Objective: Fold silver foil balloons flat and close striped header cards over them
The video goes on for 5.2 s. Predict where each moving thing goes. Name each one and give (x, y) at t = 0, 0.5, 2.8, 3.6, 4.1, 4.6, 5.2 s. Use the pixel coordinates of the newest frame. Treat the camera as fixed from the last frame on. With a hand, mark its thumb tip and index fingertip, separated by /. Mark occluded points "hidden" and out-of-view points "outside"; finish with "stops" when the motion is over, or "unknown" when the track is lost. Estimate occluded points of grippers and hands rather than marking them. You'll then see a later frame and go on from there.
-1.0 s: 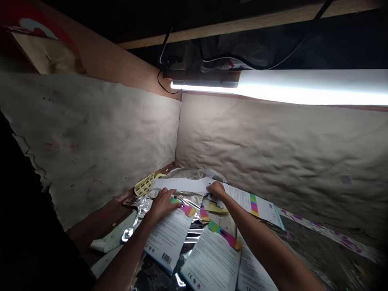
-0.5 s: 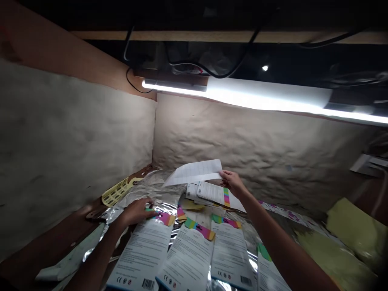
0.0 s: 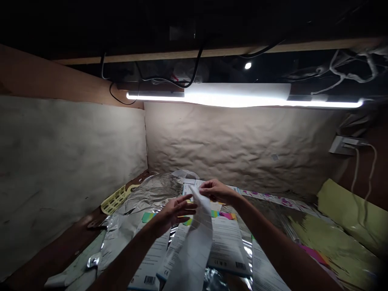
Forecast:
long white sticker strip: (197, 238) (180, 248) (161, 180) stops
glossy yellow backing sheet: (355, 217) (355, 217) outside outside outside outside outside
left hand: (188, 201)/(193, 195) (184, 206)/(183, 209) unknown
right hand: (200, 191)/(200, 194) (189, 199)/(187, 198) outside unknown

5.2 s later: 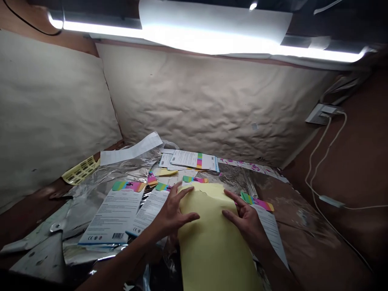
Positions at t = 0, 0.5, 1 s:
glossy yellow backing sheet: (213, 238) (197, 237) (200, 250)
left hand: (198, 215)/(193, 188) (194, 221)/(192, 206) (199, 221)/(198, 203)
right hand: (226, 209)/(225, 190) (212, 203)/(213, 188) (208, 212)/(209, 218)

